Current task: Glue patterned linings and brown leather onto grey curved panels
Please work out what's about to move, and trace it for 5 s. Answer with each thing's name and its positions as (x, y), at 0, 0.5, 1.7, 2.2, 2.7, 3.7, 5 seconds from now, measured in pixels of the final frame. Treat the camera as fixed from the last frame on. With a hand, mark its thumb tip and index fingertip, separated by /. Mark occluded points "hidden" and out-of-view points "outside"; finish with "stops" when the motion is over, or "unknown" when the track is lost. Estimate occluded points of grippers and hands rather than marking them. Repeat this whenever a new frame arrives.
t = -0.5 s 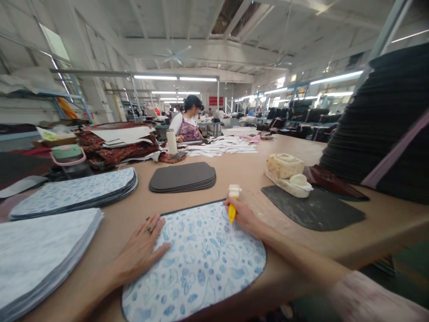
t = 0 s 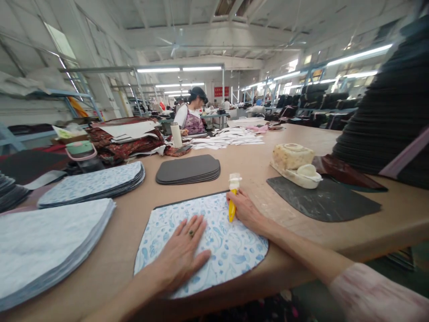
yellow-handled glue brush: (233, 197) (232, 200) (199, 153) (244, 187) (239, 219) (284, 195) (329, 155)
grey curved panel with brown leather face: (188, 166) (188, 166) (173, 156) (178, 211) (196, 215) (203, 215) (199, 198)
left hand: (208, 252)/(207, 224) (174, 232)/(174, 212) (153, 209)/(152, 194) (150, 217)/(146, 195) (229, 199)/(221, 189) (229, 202)/(221, 191) (227, 199)/(220, 189)
right hand: (228, 204)/(226, 203) (232, 205)/(225, 206) (189, 151)/(190, 151) (224, 199)/(227, 185) (231, 234)/(225, 223) (273, 187)/(259, 185) (314, 159)/(316, 160)

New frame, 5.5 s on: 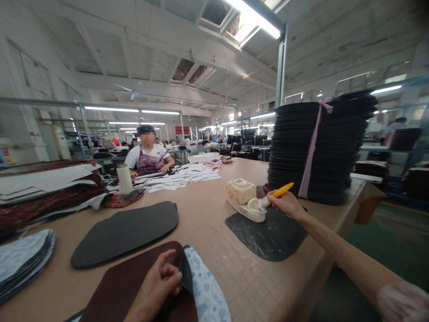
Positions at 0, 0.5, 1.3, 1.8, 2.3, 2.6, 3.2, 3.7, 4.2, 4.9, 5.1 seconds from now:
yellow-handled glue brush: (276, 194) (276, 218) (209, 255) (211, 256) (206, 254) (202, 241) (212, 252) (266, 244) (282, 258) (291, 266) (289, 265)
grey curved panel with brown leather face: (139, 293) outside outside outside outside outside outside outside outside outside outside
left hand: (185, 271)/(178, 254) (184, 276)/(178, 256) (183, 277)/(175, 251) (182, 278)/(174, 250) (183, 279)/(174, 250) (182, 279)/(175, 251) (183, 277)/(175, 251) (178, 276)/(174, 247) unknown
right hand: (267, 195)/(270, 199) (274, 221)/(269, 217) (196, 259)/(194, 265) (196, 260)/(196, 261) (193, 263)/(193, 271) (192, 247)/(192, 253) (199, 257)/(200, 265) (244, 243)/(242, 243) (261, 256)/(253, 256) (267, 262)/(259, 261) (265, 258)/(257, 259)

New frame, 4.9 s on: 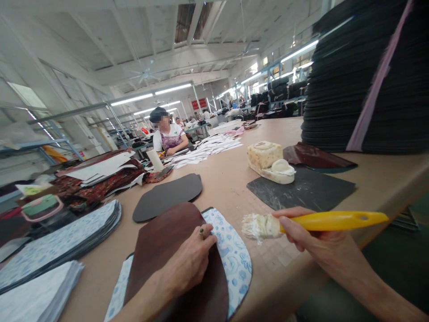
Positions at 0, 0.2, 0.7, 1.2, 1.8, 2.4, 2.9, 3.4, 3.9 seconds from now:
yellow-handled glue brush: (310, 222) (308, 221) (286, 217) (283, 216) (266, 219) (257, 219) (245, 224) (234, 234) (231, 202)
left hand: (206, 252)/(221, 247) (208, 249)/(222, 248) (206, 251)/(222, 247) (205, 249)/(219, 249) (204, 249)/(218, 252) (204, 250)/(220, 250) (204, 250)/(216, 257) (204, 250)/(212, 263) (202, 252)/(214, 260)
right hand: (280, 219)/(273, 217) (278, 215)/(271, 216) (263, 215)/(257, 215) (259, 214)/(255, 214) (246, 219)/(241, 219) (238, 219)/(234, 220) (229, 226)/(224, 227) (221, 235)/(220, 244) (219, 205)/(219, 210)

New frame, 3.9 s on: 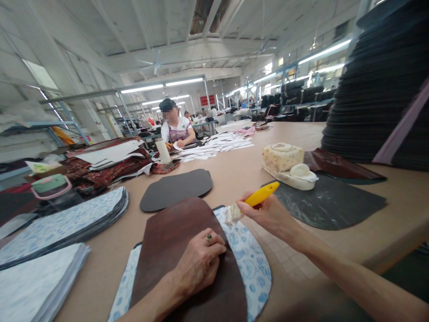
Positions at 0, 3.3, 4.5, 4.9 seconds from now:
yellow-handled glue brush: (252, 201) hidden (255, 229) (252, 229)
grey curved panel with brown leather face: (187, 259) (177, 284) (175, 285) (175, 280)
left hand: (216, 250)/(229, 260) (114, 318)/(130, 268) unknown

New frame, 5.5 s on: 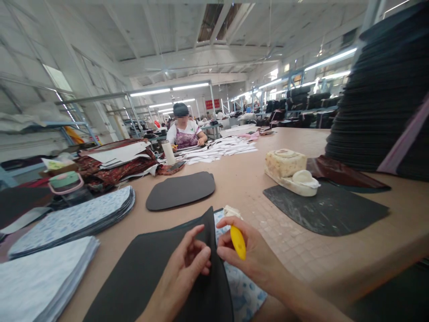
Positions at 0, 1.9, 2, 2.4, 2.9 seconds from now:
yellow-handled glue brush: (235, 234) (250, 276) (250, 276) (256, 257) (261, 196)
grey curved panel with brown leather face: (164, 282) (177, 294) (177, 294) (142, 296) (199, 230)
left hand: (210, 248)/(205, 230) (105, 288)/(91, 263) (106, 285)/(89, 263) (49, 288)/(48, 234) (119, 242)/(102, 211)
right hand: (220, 253)/(217, 231) (240, 290)/(235, 274) (241, 289)/(235, 275) (233, 270)/(238, 253) (240, 207)/(249, 201)

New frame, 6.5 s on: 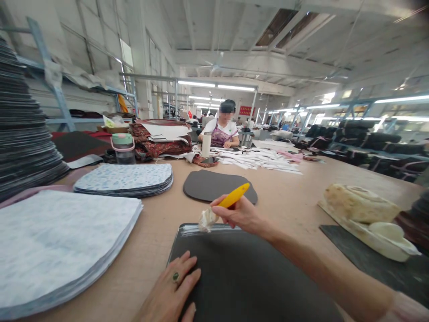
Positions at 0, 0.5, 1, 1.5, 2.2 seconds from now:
yellow-handled glue brush: (225, 204) (259, 225) (324, 263) outside outside
left hand: (182, 296)/(203, 274) (182, 291)/(202, 274) (175, 286)/(193, 277) (175, 291)/(191, 282) (177, 288)/(191, 277)

